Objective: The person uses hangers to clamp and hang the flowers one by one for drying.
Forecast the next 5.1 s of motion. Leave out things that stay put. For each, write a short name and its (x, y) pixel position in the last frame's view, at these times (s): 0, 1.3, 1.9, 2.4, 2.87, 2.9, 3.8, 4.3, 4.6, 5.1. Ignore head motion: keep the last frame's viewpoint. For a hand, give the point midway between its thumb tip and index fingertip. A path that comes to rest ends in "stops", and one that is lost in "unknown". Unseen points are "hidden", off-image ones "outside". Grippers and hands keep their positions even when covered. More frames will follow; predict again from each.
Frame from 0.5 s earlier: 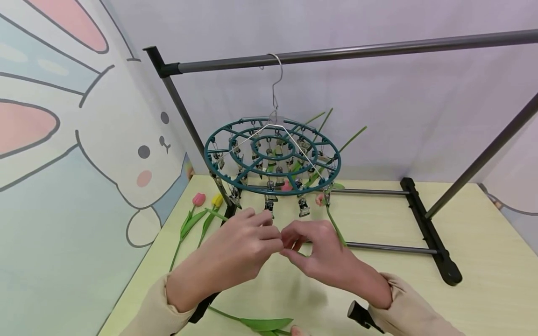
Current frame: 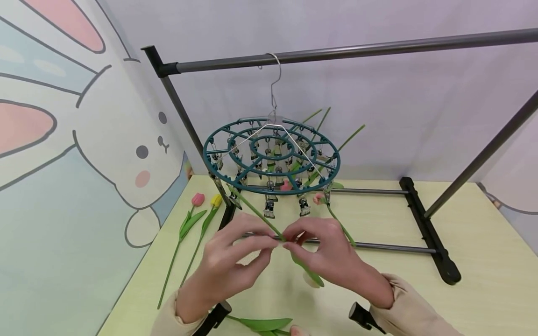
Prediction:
white tulip: (285, 240) (273, 242) (271, 239) (281, 233) (289, 231) (288, 230) (296, 221) (297, 221) (297, 221) (302, 224)
left hand: (275, 249) (273, 235) (270, 227) (279, 222) (283, 219) (283, 218) (290, 212) (290, 210) (296, 214) (305, 222)
right hand: (283, 245) (301, 226) (309, 207) (307, 208) (313, 208) (314, 207) (321, 209) stops

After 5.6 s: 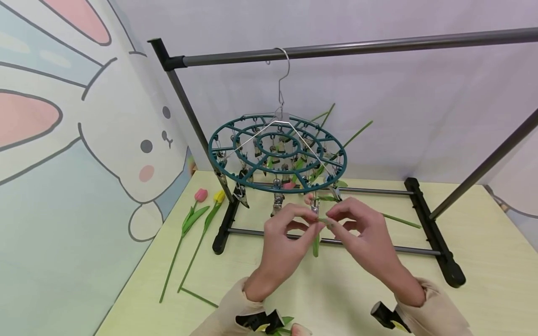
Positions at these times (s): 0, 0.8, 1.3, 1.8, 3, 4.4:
white tulip: (319, 221) (364, 204) stops
left hand: (322, 224) (332, 228) (324, 233) (304, 236) (273, 249) (249, 293)
right hand: (328, 220) (296, 241) (285, 214) (285, 208) (291, 206) (306, 203)

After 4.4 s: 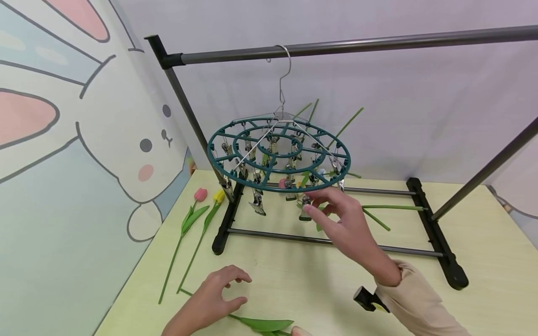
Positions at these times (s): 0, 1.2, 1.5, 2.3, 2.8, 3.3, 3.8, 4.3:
pale pink tulip: (240, 318) (236, 309) (238, 304) (236, 285) (239, 278) (242, 272) (245, 268) (253, 261)
left hand: (249, 296) (228, 313) (228, 307) (230, 292) (233, 284) (237, 274) (244, 268) (250, 257)
right hand: (307, 204) (310, 204) (309, 204) (312, 204) (310, 205) (310, 205) (311, 207) (302, 224)

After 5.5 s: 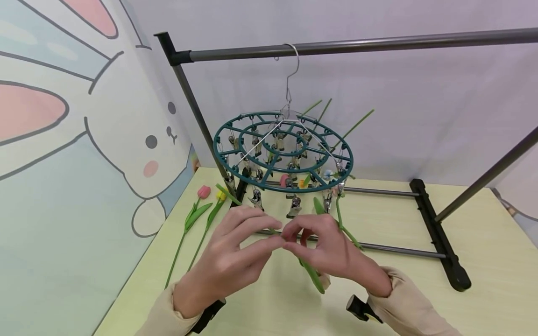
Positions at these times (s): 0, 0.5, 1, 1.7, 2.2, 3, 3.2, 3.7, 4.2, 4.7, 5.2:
pale pink tulip: (283, 237) (284, 234) (284, 232) (281, 230) (277, 224) (281, 219) (281, 219) (281, 217) (282, 215) (283, 216) (289, 219)
left hand: (280, 245) (261, 230) (264, 216) (269, 220) (266, 215) (270, 213) (270, 212) (269, 210) (272, 211) (275, 212) (280, 216)
right hand: (282, 245) (286, 241) (286, 241) (298, 225) (305, 208) (300, 207) (301, 209) (309, 210) stops

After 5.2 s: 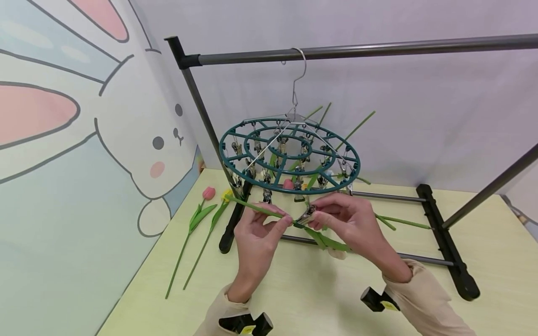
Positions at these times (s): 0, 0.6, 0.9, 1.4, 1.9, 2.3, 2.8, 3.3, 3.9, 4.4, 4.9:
pale pink tulip: (293, 221) (299, 221) (305, 223) (325, 223) (332, 208) stops
left hand: (284, 218) (272, 226) (262, 227) (252, 233) (240, 234) (228, 228) (209, 224) (203, 226) (202, 240) (203, 245) (200, 246)
right hand: (315, 213) (320, 211) (326, 210) (342, 203) (352, 203) (347, 221) (300, 221) (295, 213) (299, 213) (302, 211) (306, 212)

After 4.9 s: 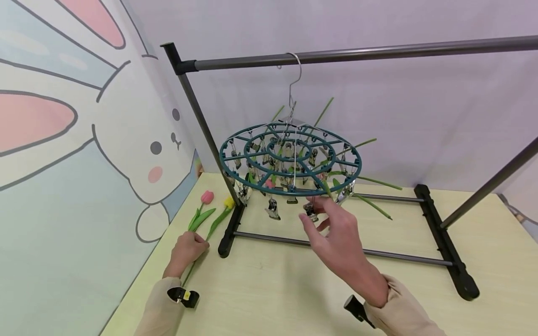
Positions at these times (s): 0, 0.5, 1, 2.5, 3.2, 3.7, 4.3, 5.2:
yellow tulip: (206, 240) (198, 238) (188, 234) (216, 231) hidden hidden (258, 251) (281, 258)
left hand: (203, 251) (193, 244) (179, 240) (197, 236) (213, 242) (221, 244) (233, 247) (254, 249)
right hand: (304, 212) (308, 212) (311, 213) (321, 211) (329, 212) (330, 210) (326, 215) (299, 239)

